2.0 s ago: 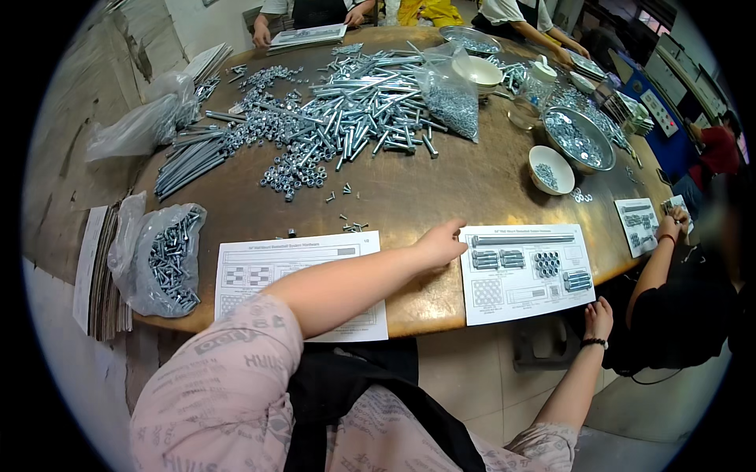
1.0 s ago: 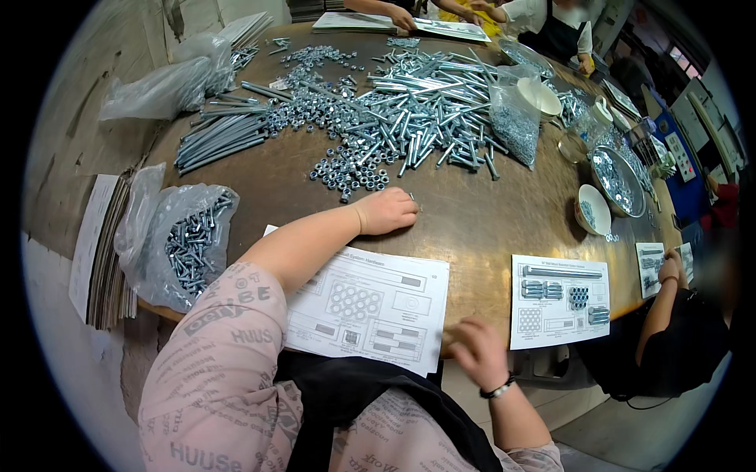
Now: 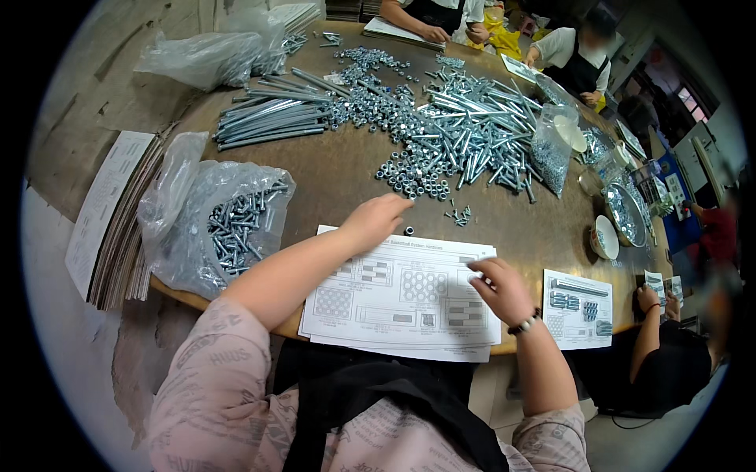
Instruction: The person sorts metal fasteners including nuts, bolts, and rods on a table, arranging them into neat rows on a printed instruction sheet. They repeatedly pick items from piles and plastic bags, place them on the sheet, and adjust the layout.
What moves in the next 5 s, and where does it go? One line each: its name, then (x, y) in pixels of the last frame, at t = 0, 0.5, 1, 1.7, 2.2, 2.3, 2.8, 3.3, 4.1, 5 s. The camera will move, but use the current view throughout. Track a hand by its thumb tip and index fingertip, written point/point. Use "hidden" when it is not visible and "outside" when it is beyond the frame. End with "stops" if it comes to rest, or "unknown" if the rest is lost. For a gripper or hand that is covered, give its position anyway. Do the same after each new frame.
pair of steel nuts: hidden hidden (412, 210) (402, 220) (416, 274) stops
pair of steel nuts: hidden hidden (428, 203) (419, 210) (440, 277) stops
pair of steel nuts: hidden hidden hidden hidden hidden hidden hidden (398, 189) (413, 287) (415, 288)
pair of steel nuts: hidden hidden hidden hidden hidden hidden hidden (428, 196) (435, 290) (433, 290)
left hand: (399, 222)/(409, 204) (408, 215)/(411, 200) (411, 224)/(410, 209) (398, 230)/(401, 219) (406, 272)/(415, 268) (406, 270)/(416, 269) (382, 197)/(387, 181) (395, 200)/(397, 188) (413, 294)/(421, 271) (381, 187)/(389, 174)
right hand: (472, 282)/(471, 268) (411, 229)/(416, 224) (424, 210)/(427, 196) (416, 214)/(416, 205) (436, 284)/(435, 273) (432, 283)/(430, 272) (441, 207)/(444, 197) (432, 201)/(431, 194) (432, 297)/(436, 274) (419, 203)/(422, 191)

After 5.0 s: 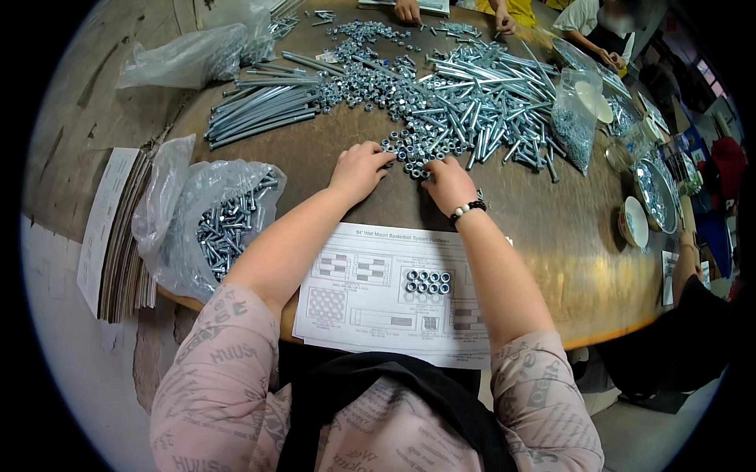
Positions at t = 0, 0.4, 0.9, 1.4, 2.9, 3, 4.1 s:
pair of steel nuts: hidden (386, 171) (396, 245) (418, 302) stops
steel nut: hidden (424, 181) (450, 251) (440, 303) (435, 299) stops
bunch of long bolts: hidden hidden hidden hidden (504, 139) (507, 141) (498, 283)
left hand: (382, 171)/(390, 156) (386, 182)/(389, 165) (397, 255)/(399, 240) (417, 309)/(419, 290) (395, 251)/(392, 244) (395, 251)/(392, 244) (464, 277)/(467, 268)
right hand: (426, 185)/(429, 172) (425, 186)/(426, 181) (442, 262)/(451, 249) (440, 312)/(452, 304) (497, 145)/(511, 136) (500, 145)/(512, 138) (512, 304)/(507, 287)

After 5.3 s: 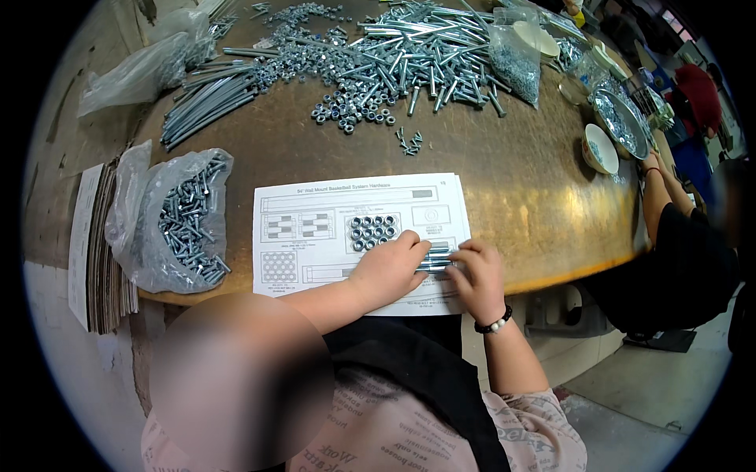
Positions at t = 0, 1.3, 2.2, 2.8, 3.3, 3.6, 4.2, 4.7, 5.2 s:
bunch of long bolts: (436, 260) (397, 255) stops
bunch of short bolts: hidden hidden hidden (199, 196) (282, 215) (283, 223) (288, 229) stops
left hand: (423, 277)/(427, 247) (217, 177)/(220, 171) (199, 230)/(198, 225) (201, 215)/(201, 209) (291, 243)/(287, 228) (291, 236)/(290, 213) (292, 239)/(290, 216) stops
right hand: (451, 269)/(454, 257) (384, 171)/(380, 166) (239, 247)/(237, 244) (241, 218)/(240, 210) (290, 207)/(296, 198) (300, 219)/(306, 211) (316, 242)/(322, 228) (313, 239)/(311, 217) (317, 239)/(320, 220)

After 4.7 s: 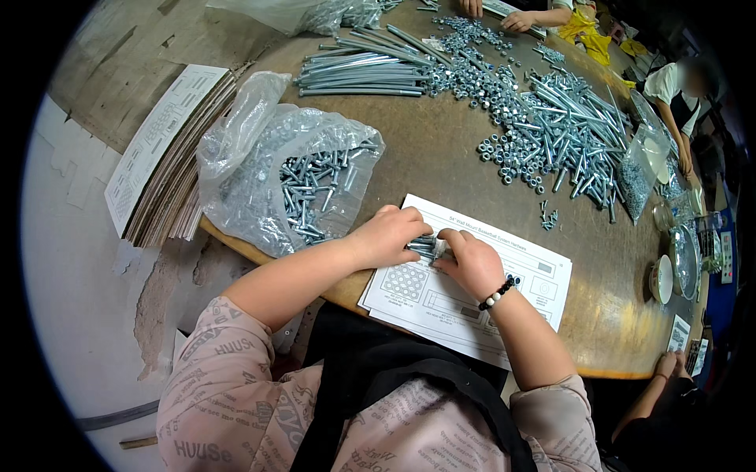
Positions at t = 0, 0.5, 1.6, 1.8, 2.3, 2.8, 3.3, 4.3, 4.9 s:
bunch of short bolts: hidden hidden hidden hidden (343, 166) (442, 178) (490, 256) (464, 261) (454, 256)
left hand: (415, 258)/(429, 233) (416, 259)/(429, 235) (327, 166)/(319, 163) (328, 173)/(323, 175) (330, 184)/(330, 179) (373, 169)/(378, 160) (449, 261)/(451, 252) (451, 270)/(462, 251) (417, 257)/(427, 232)
right hand: (437, 264)/(444, 243) (441, 265)/(450, 248) (344, 207)/(344, 203) (354, 203)/(353, 197) (354, 166)/(355, 165) (443, 170)/(434, 165) (490, 261)/(495, 253) (471, 274)/(480, 270) (455, 273)/(465, 255)

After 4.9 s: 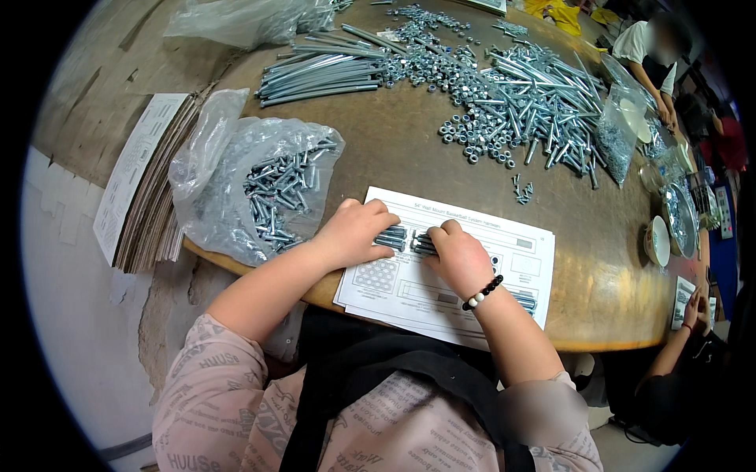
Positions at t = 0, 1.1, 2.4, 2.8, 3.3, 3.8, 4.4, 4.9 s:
printed hardware layout sheet: (450, 268) (450, 268) (450, 268) (450, 268) (451, 267) (494, 285) (587, 313) (612, 312)
bunch of long bolts: (524, 302) (524, 302) (524, 302) (524, 302) (524, 302) (561, 325) (625, 339) (641, 328)
bunch of short bolts: (391, 237) (392, 235) (392, 235) (392, 235) (392, 235) (453, 252) (574, 290) (597, 295)
bunch of short bolts: (424, 243) (428, 245) (428, 245) (428, 245) (428, 245) (485, 264) (588, 297) (610, 299)
long steel rods: hidden (328, 96) (452, 225) (455, 224) (452, 223) (505, 245) (600, 281) (619, 284)
left hand: (388, 248)/(394, 223) (346, 90)/(349, 87) (377, 215)/(380, 200) (369, 207)/(376, 194) (360, 198)/(373, 184) (421, 214)/(434, 199) (555, 273)/(557, 246) (584, 291)/(589, 270)
right hand: (430, 260)/(437, 241) (503, 252)/(507, 236) (527, 243)/(527, 235) (533, 249)/(535, 243) (533, 341)/(537, 324) (561, 354)/(563, 340) (602, 360)/(603, 352) (635, 353)/(635, 350)

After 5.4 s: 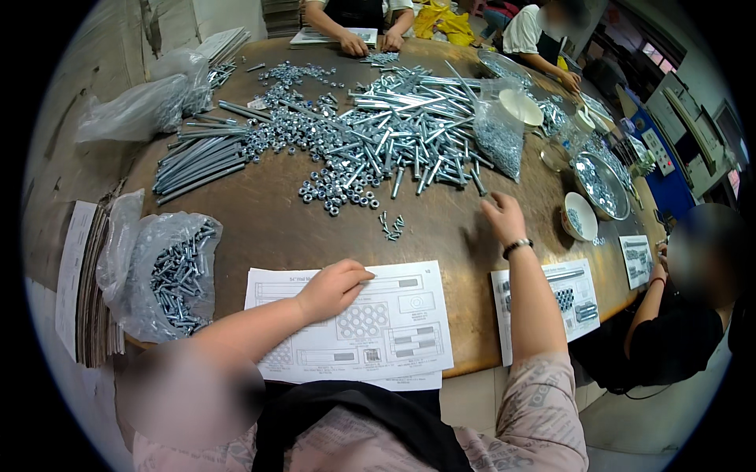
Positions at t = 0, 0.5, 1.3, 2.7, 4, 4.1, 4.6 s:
bunch of long bolts: hidden (462, 175) (452, 206) (414, 334) (420, 342) stops
left hand: (362, 288)/(372, 278) (366, 288)/(373, 280) (366, 285)/(373, 277) (398, 347)/(400, 328) (393, 296)/(394, 275) (377, 252)/(381, 237) (380, 228)/(380, 227)
right hand: (484, 204)/(495, 196) (458, 188)/(463, 167) (446, 219)/(454, 219) (423, 341)/(430, 329) (438, 272)/(435, 262) (418, 249)/(416, 240) (405, 232)/(405, 229)

